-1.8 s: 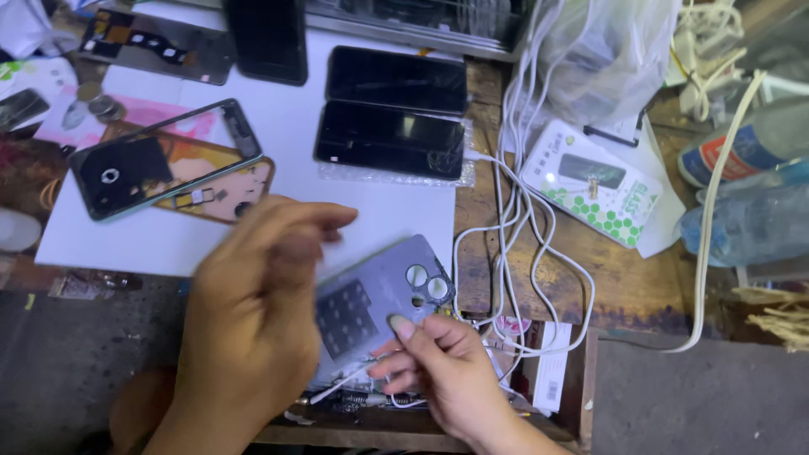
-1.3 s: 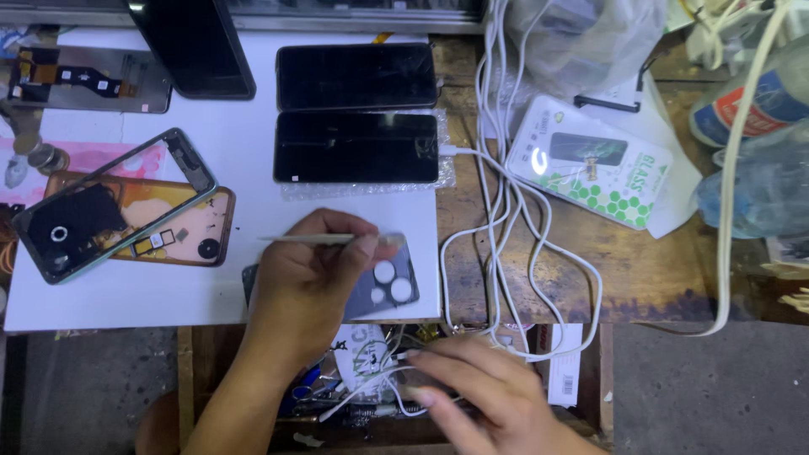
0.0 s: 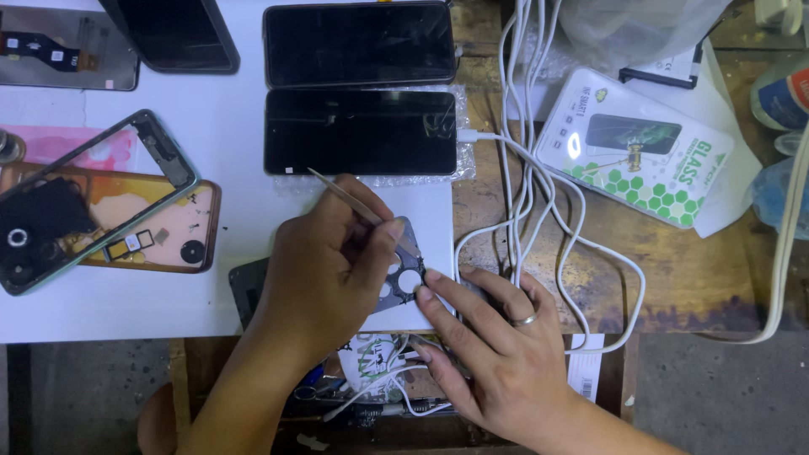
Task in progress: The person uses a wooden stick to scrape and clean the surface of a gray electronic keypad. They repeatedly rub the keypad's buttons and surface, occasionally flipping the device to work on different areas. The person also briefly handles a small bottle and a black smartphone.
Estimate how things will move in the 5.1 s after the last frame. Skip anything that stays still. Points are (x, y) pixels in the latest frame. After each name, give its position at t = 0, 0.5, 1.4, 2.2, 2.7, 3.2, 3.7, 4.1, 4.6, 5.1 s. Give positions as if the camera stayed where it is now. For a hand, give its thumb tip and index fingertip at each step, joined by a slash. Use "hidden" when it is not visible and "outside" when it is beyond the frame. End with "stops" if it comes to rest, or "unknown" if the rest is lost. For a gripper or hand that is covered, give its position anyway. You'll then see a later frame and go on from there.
gray and turquoise phone back cover: (382, 281) (380, 282) (387, 289) (388, 288) (391, 293) (388, 290) (394, 297) (397, 298) (394, 299) (388, 292)
thin metal scraping tool: (364, 211) (350, 206) (371, 222) (368, 215) (384, 223) (375, 217) (388, 233) (399, 236) (383, 232) (368, 219)
left hand: (394, 229)/(381, 229) (387, 221)/(377, 222) (399, 237)/(392, 237) (398, 230)/(383, 225) (406, 242)/(393, 239) (402, 239)/(389, 235) (410, 253)/(397, 249) (416, 262)/(402, 253) (404, 259)/(392, 248) (400, 240)/(387, 237)

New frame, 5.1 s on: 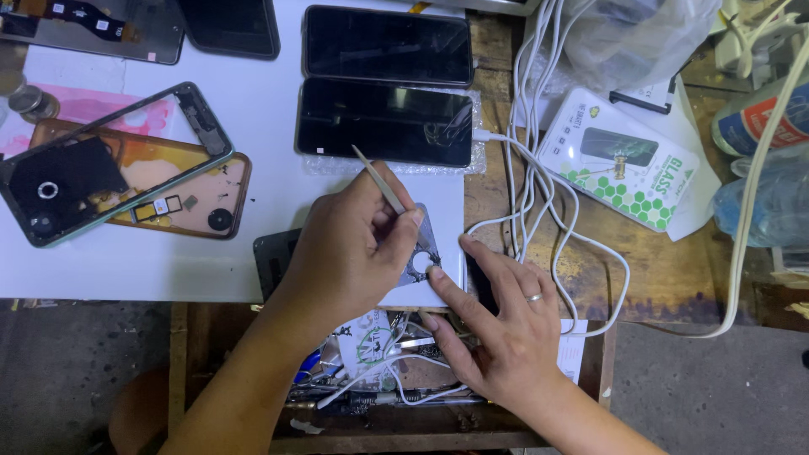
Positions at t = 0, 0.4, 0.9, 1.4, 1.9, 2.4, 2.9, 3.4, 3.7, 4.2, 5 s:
gray and turquoise phone back cover: (404, 263) (410, 268) (409, 268) (414, 270) (416, 269) (409, 270) (382, 263) (351, 259) (329, 270) (349, 322) outside
thin metal scraping tool: (389, 195) (401, 206) (398, 200) (408, 209) (410, 210) (402, 208) (380, 184) (295, 221) hidden hidden hidden
left hand: (418, 216)/(406, 212) (426, 224)/(415, 222) (423, 222)/(411, 219) (431, 231)/(420, 226) (431, 231)/(421, 221) (429, 230)/(416, 226) (412, 203)/(407, 197) (254, 192)/(325, 228) (196, 308)/(208, 288) (304, 358)/(296, 318) outside/(360, 432)
right hand: (431, 318)/(432, 270) (430, 318)/(433, 272) (431, 320)/(433, 273) (432, 318)/(437, 271) (434, 323)/(438, 278) (434, 317)/(435, 276) (450, 310)/(458, 277) (438, 288)/(448, 253) (435, 293)/(437, 268) (452, 308)/(459, 308) (415, 450)/(411, 444)

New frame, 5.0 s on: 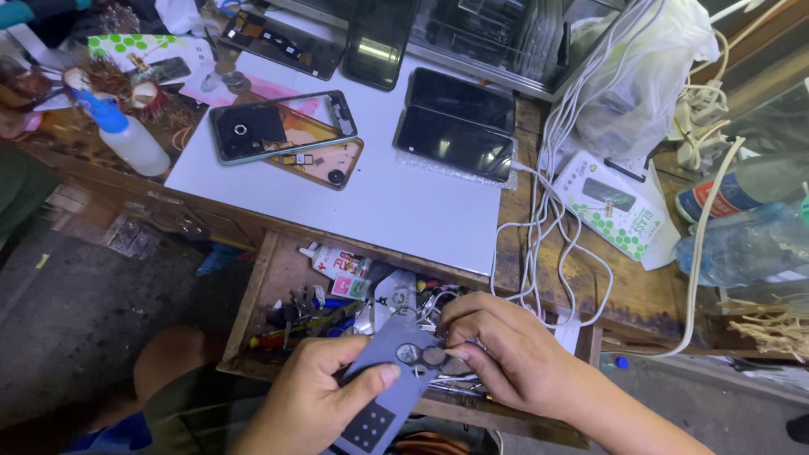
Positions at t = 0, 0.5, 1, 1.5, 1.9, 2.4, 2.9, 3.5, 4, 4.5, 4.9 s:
gray and turquoise phone back cover: (389, 385) (366, 385) (392, 383) (408, 403) (408, 408) (405, 420) (407, 423) (402, 427) (402, 429) (410, 432) (435, 371)
left hand: (393, 375)/(399, 364) (357, 362)/(365, 338) (382, 376)/(382, 369) (402, 375)/(393, 353) (401, 375)/(395, 355) (396, 372)/(393, 358) (400, 370)/(390, 366) (395, 369)/(386, 362) (385, 370)/(370, 375) (379, 382)/(372, 374) (314, 336)/(327, 332)
right hand: (455, 352)/(456, 340) (457, 319)/(452, 305) (421, 368)/(401, 359) (416, 381)/(398, 356) (420, 394)/(409, 356) (416, 393)/(402, 380) (419, 402)/(408, 386) (412, 397)/(403, 383) (405, 395)/(400, 390) (407, 403)/(397, 399) (439, 359)/(422, 340)

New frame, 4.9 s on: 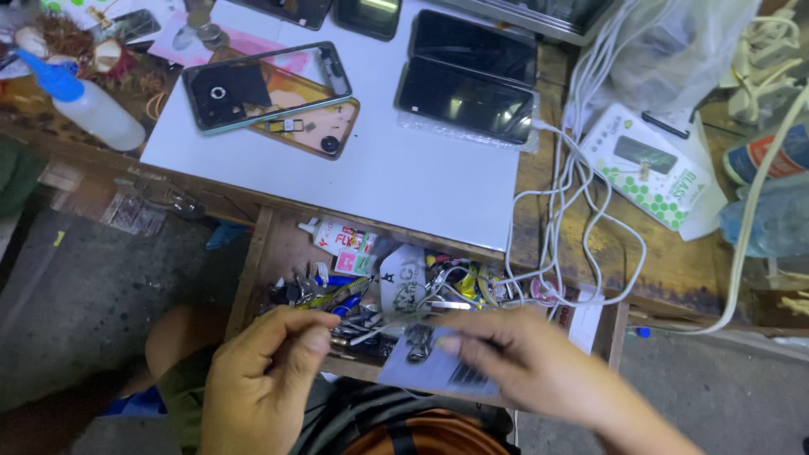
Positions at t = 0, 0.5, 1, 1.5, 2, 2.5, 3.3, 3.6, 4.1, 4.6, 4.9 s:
gray and turquoise phone back cover: (445, 364) (518, 234) (527, 225) (542, 220) (541, 203) (529, 202) (534, 200) stops
thin metal scraping tool: (360, 331) (326, 298) (362, 256) (341, 221) (454, 181) (479, 169) (485, 159) stops
left hand: (314, 325)/(329, 318) (243, 278)/(316, 309) (373, 263)/(383, 253) (355, 226)/(369, 225) (469, 191)/(462, 187) (495, 184)/(484, 182) (497, 177)/(491, 171) stops
right hand: (450, 350)/(431, 328) (514, 198)/(499, 184) (556, 270)/(556, 262) (478, 293)/(493, 233) (507, 278)/(496, 236) (516, 288)/(493, 241) (520, 285)/(498, 238) (520, 288)/(497, 239) (514, 281)/(497, 240) stops

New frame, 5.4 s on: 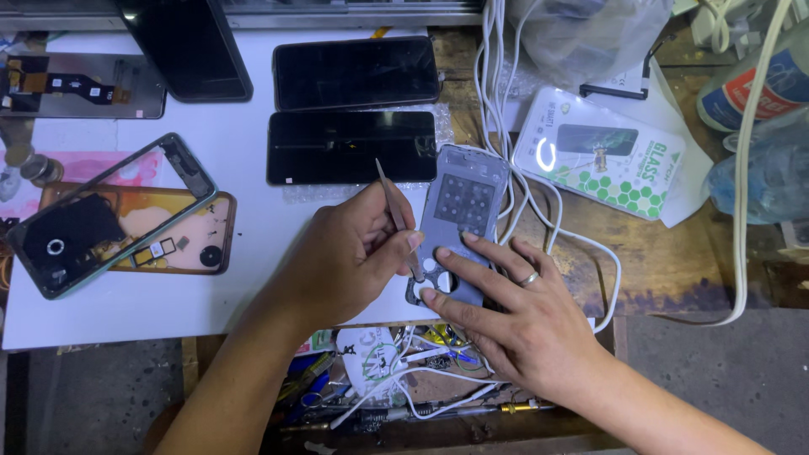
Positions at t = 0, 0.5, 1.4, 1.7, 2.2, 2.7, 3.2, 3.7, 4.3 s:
thin metal scraping tool: (398, 217) (395, 275) (359, 301) (347, 309) (334, 384) (318, 388) (353, 354) (410, 300) (361, 244)
left hand: (415, 240)/(406, 234) (398, 277)/(406, 261) (428, 302)/(418, 294) (351, 329)/(354, 322) (351, 393)/(343, 380) (342, 398)/(338, 397) (312, 391)/(337, 396) (412, 309)/(409, 294) (371, 255)/(372, 256)
right hand: (466, 332)/(427, 296) (456, 323)/(442, 280) (465, 318)/(443, 278) (466, 321)/(446, 277) (442, 326)/(430, 272) (438, 327)/(437, 259) (436, 328)/(420, 275) (432, 327)/(439, 273) (436, 328)/(438, 277)

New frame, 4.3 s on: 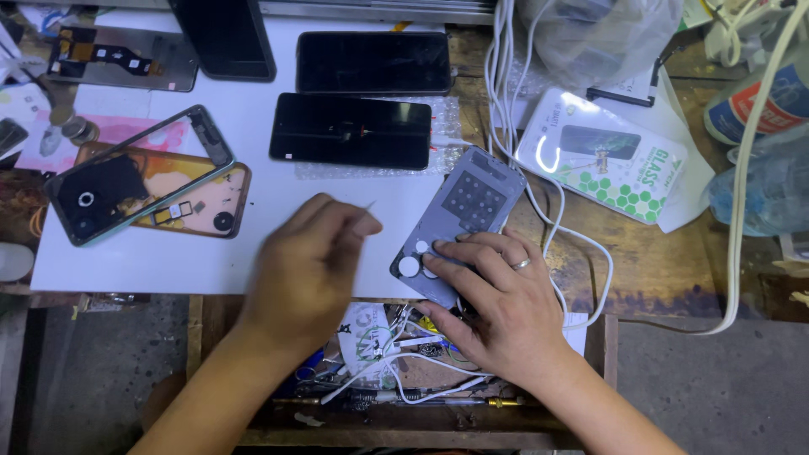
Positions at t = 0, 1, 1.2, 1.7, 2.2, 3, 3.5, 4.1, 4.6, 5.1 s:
gray and turquoise phone back cover: (458, 224) (448, 220) (452, 228) (450, 232) (463, 223) (468, 217) (467, 217) (466, 218) (498, 219) (462, 318)
thin metal scraping tool: (359, 217) (394, 264) (401, 272) (280, 274) (342, 236) (401, 197) (403, 196) (407, 197) hidden hidden
left hand: (367, 227)/(369, 232) (398, 282)/(384, 270) (392, 277)/(379, 266) (304, 268)/(318, 303) (370, 234)/(386, 242) (411, 221)/(410, 218) (413, 215)/(411, 215) (417, 223)/(416, 220) (333, 235)/(347, 241) (355, 338)/(340, 320)
right hand: (424, 307)/(429, 258) (418, 310)/(417, 274) (416, 312)/(416, 275) (415, 317)/(429, 262) (436, 304)/(436, 253) (439, 300)/(438, 256) (440, 300)/(438, 253) (440, 301)/(438, 255) (559, 301)/(556, 267) (593, 297)/(571, 263)

